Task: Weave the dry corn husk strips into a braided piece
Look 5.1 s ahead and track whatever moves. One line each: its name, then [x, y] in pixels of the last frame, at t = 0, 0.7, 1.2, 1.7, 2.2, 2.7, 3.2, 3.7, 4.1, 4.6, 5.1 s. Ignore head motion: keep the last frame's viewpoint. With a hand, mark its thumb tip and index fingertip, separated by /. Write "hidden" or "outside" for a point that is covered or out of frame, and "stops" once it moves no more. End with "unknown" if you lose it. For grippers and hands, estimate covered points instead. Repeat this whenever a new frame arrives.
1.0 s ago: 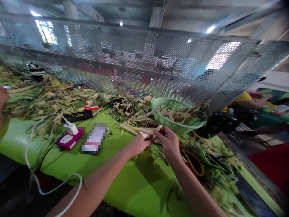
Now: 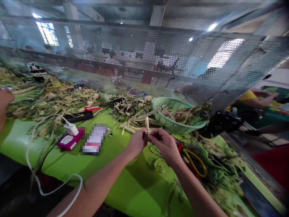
braided corn husk strips: [147, 131] [149, 131] [148, 130] [152, 131] [148, 129] [147, 130] [149, 131] [151, 134] [153, 132] [155, 134] [152, 133]
right hand: [149, 136]/[150, 136] [154, 135]/[150, 133] [152, 136]/[149, 135] [154, 132]/[155, 132] [149, 135]/[149, 138] [152, 133]/[152, 133] [153, 134]/[153, 132] [152, 134]/[154, 128] [153, 133]/[155, 130] [158, 130]/[158, 131] [155, 133]/[153, 135]

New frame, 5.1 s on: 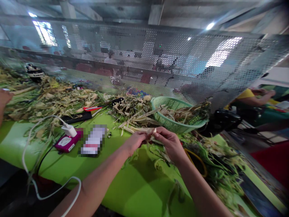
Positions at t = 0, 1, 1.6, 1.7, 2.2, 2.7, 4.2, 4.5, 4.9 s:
left hand: [152, 136]/[154, 139] [148, 136]/[148, 135] [149, 134]/[146, 133] [150, 134]/[146, 133] [150, 133]/[147, 132] [150, 135]/[147, 134] [150, 135]/[149, 134] [148, 134]/[146, 137] [148, 133]/[150, 132]

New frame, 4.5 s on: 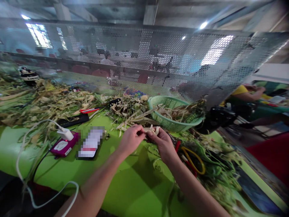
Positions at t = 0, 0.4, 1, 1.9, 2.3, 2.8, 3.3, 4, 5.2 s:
braided corn husk strips: [151, 131] [150, 130] [148, 130] [148, 131] [146, 129] [151, 133] [149, 136] [146, 130] [150, 132]
left hand: [145, 134]/[144, 137] [145, 133]/[147, 132] [148, 133]/[149, 137] [146, 130]/[147, 133] [146, 130]/[147, 133] [153, 137]/[155, 140] [153, 142]/[152, 143] [150, 133]/[151, 134] [154, 138]/[156, 135]
right hand: [150, 132]/[151, 131] [149, 133]/[151, 132] [153, 131]/[152, 132] [151, 134]/[153, 139] [152, 133]/[152, 136] [153, 131]/[156, 134] [151, 133]/[152, 135] [156, 128]/[154, 130] [153, 131]/[154, 134]

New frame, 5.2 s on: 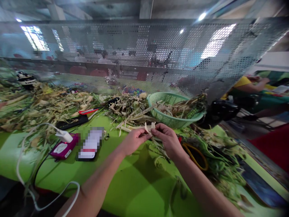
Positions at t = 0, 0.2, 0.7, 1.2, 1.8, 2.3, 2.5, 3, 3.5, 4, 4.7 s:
braided corn husk strips: [149, 130] [149, 130] [151, 136] [143, 127] [143, 129] [140, 130] [139, 130] [137, 130] [144, 129] [148, 129] [148, 129]
left hand: [153, 136]/[156, 133] [152, 137]/[154, 135] [151, 143]/[151, 145] [144, 128]/[145, 129] [148, 130]/[144, 128] [144, 127]/[143, 129] [145, 128]/[142, 130] [142, 127]/[141, 130] [147, 131]/[147, 131] [149, 133]/[146, 134] [149, 132]/[150, 131]
right hand: [152, 129]/[153, 132] [152, 129]/[153, 128] [150, 133]/[151, 135] [152, 130]/[152, 126] [147, 135]/[149, 136] [148, 134]/[147, 136] [147, 135]/[146, 138] [146, 137]/[146, 141] [148, 132]/[148, 130] [150, 131]/[150, 133] [152, 128]/[149, 129]

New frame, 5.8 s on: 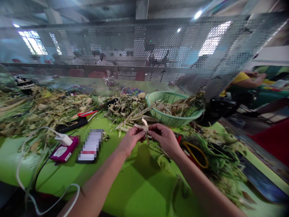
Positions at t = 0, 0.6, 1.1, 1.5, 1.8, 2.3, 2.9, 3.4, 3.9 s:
braided corn husk strips: [145, 128] [142, 128] [144, 128] [149, 128] [148, 129] [149, 128] [149, 129] [142, 129] [145, 136]
left hand: [147, 132]/[146, 131] [144, 128]/[144, 129] [146, 129]/[145, 129] [149, 133]/[151, 132] [149, 134]/[150, 134] [147, 131]/[149, 131] [148, 132]/[148, 132] [144, 129]/[144, 129] [148, 139]/[149, 137]
right hand: [148, 132]/[148, 130] [149, 137]/[145, 131] [149, 132]/[147, 132] [152, 128]/[154, 127] [151, 129]/[153, 127] [153, 127]/[155, 129] [154, 127]/[154, 125] [144, 138]/[143, 139] [147, 136]/[144, 134]

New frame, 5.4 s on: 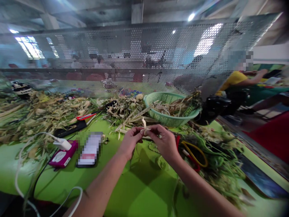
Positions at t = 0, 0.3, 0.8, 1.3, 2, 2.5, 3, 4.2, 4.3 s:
braided corn husk strips: [144, 130] [146, 129] [145, 130] [143, 129] [146, 131] [146, 130] [146, 130] [144, 137] [144, 137]
left hand: [146, 132]/[145, 131] [148, 133]/[148, 132] [147, 133]/[145, 132] [143, 132]/[142, 131] [148, 138]/[149, 136] [146, 135]/[147, 135] [148, 137]/[148, 138] [145, 140]/[147, 139] [145, 140]/[147, 139]
right hand: [148, 131]/[148, 131] [150, 130]/[151, 130] [149, 130]/[150, 132] [147, 132]/[148, 131] [148, 132]/[149, 131] [149, 131]/[152, 128] [147, 132]/[150, 131] [147, 136]/[149, 138] [148, 135]/[150, 138]

